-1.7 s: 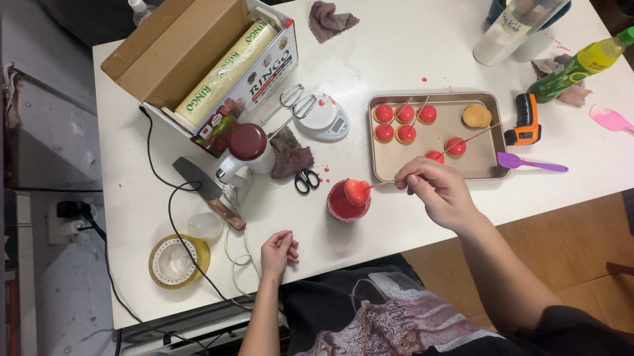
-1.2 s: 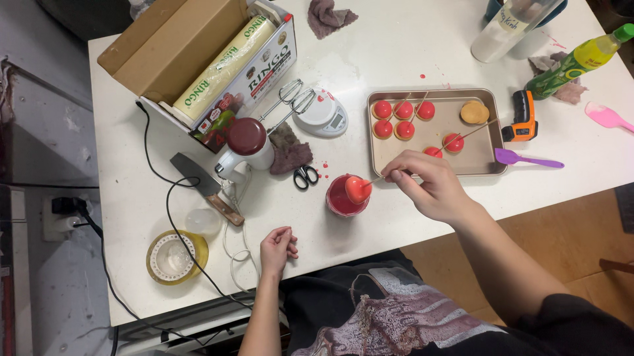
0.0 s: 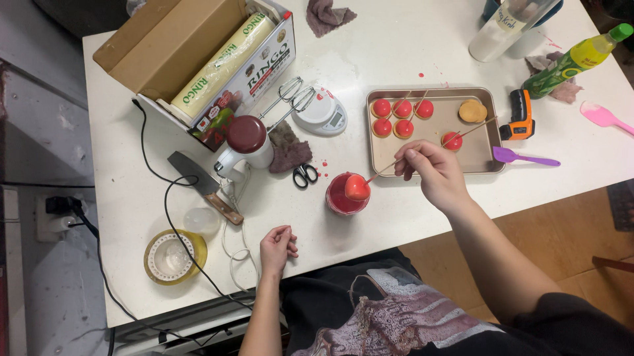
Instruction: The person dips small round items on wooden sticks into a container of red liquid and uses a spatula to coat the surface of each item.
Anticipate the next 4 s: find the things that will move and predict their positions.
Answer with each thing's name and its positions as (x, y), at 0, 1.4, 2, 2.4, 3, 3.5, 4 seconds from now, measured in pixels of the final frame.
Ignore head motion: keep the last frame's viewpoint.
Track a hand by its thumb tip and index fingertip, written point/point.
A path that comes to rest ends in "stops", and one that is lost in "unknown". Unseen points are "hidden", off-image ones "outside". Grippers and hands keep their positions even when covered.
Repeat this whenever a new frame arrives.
red heart-shaped cake pop on a wooden stick: (357, 187) (357, 184) (352, 187) (343, 191) (343, 186) (352, 184) (353, 179)
right hand: (410, 152)/(399, 160) (403, 161)/(393, 167) (379, 169)/(373, 171) (357, 189)/(353, 186) (367, 181)/(360, 177) (380, 172)/(372, 169) (383, 163)/(374, 162)

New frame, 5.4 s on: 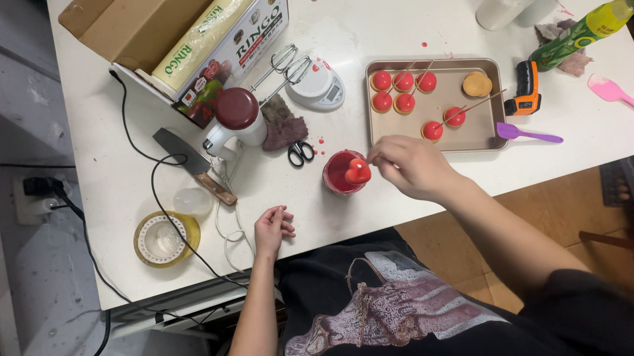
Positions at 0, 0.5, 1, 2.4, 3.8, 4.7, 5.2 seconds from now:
red heart-shaped cake pop on a wooden stick: (358, 172) (358, 180) (350, 173) (373, 170) (357, 167) stops
right hand: (383, 159)/(376, 159) (346, 160)/(348, 157) (362, 164)/(358, 161) (409, 162)/(402, 162) (400, 138)/(390, 145) (394, 146)/(384, 149) (392, 148)/(382, 148)

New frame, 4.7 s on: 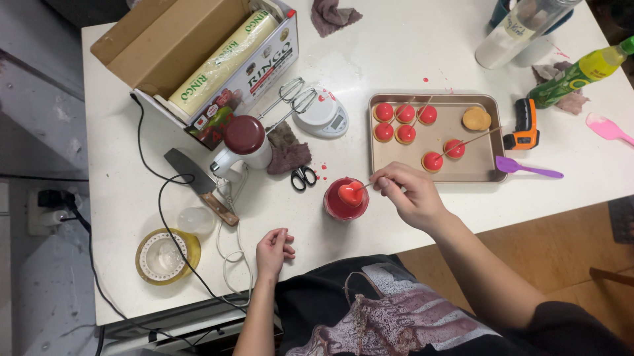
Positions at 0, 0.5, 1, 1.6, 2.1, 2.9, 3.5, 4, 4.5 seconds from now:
left hand: (283, 231)/(288, 230) (284, 231)/(289, 231) (278, 232)/(283, 231) (274, 230)/(276, 229) (272, 231)/(279, 237) (269, 231)/(278, 237) (276, 235)/(268, 227) (273, 231)/(271, 226) (228, 256)/(255, 218)
right hand: (383, 180)/(375, 182) (382, 181)/(372, 181) (405, 172)/(393, 174) stops

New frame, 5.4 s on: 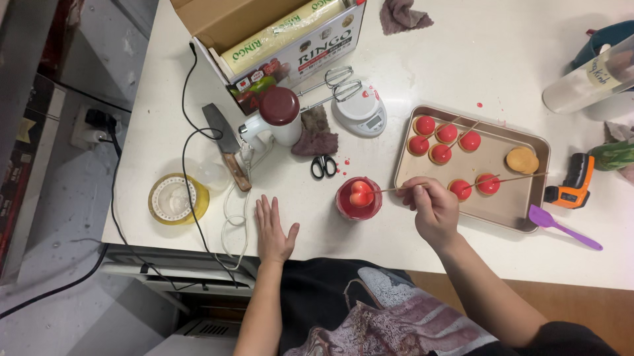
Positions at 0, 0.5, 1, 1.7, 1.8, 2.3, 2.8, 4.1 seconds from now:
right hand: (417, 186)/(407, 185) (404, 190)/(395, 190) (391, 193)/(382, 190) (394, 197)/(386, 194) (394, 199)/(385, 196) (391, 196)/(382, 194) (393, 195)/(384, 191) (385, 190)/(380, 187)

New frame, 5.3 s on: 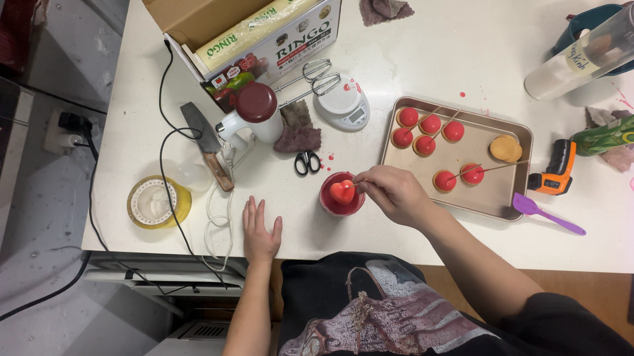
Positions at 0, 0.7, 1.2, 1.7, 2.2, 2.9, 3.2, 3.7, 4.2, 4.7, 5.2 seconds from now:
red heart-shaped cake pop on a wooden stick: (343, 192) (350, 183) (353, 182) (351, 186) (336, 191) (343, 188) (347, 186) (349, 186) (350, 188) (349, 187) (348, 194)
right hand: (363, 185)/(357, 181) (410, 183)/(399, 181) (433, 179)/(421, 176) (420, 176)/(407, 176) (351, 191)/(345, 185) (365, 181)/(359, 179) (372, 176)/(364, 174) (386, 167)/(377, 169) (389, 167)/(380, 170) (356, 182)/(349, 176) (340, 182)/(340, 175)

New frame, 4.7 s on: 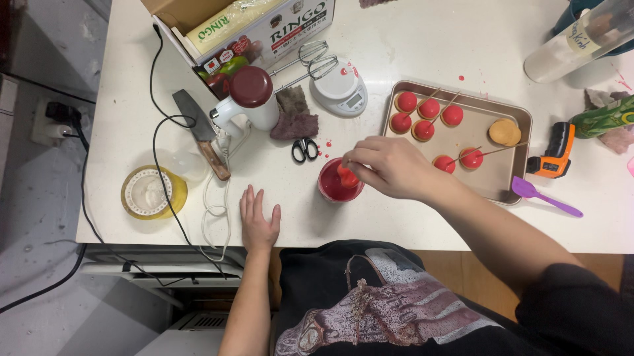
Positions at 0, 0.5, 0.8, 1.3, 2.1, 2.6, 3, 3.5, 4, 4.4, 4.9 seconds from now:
red heart-shaped cake pop on a wooden stick: (348, 174) (347, 181) (349, 173) (355, 180) (369, 184) (382, 181) (357, 171) (351, 178) (356, 180) (364, 186) (380, 187)
right hand: (356, 169)/(348, 163) (339, 168)/(338, 162) (347, 160)/(345, 156) (383, 172)/(377, 174) (392, 187)/(387, 183) (410, 178)/(405, 179) (400, 155)/(392, 159) (384, 171)/(377, 172) (382, 180)/(376, 180) (383, 186)/(378, 184) (399, 189)/(393, 185)

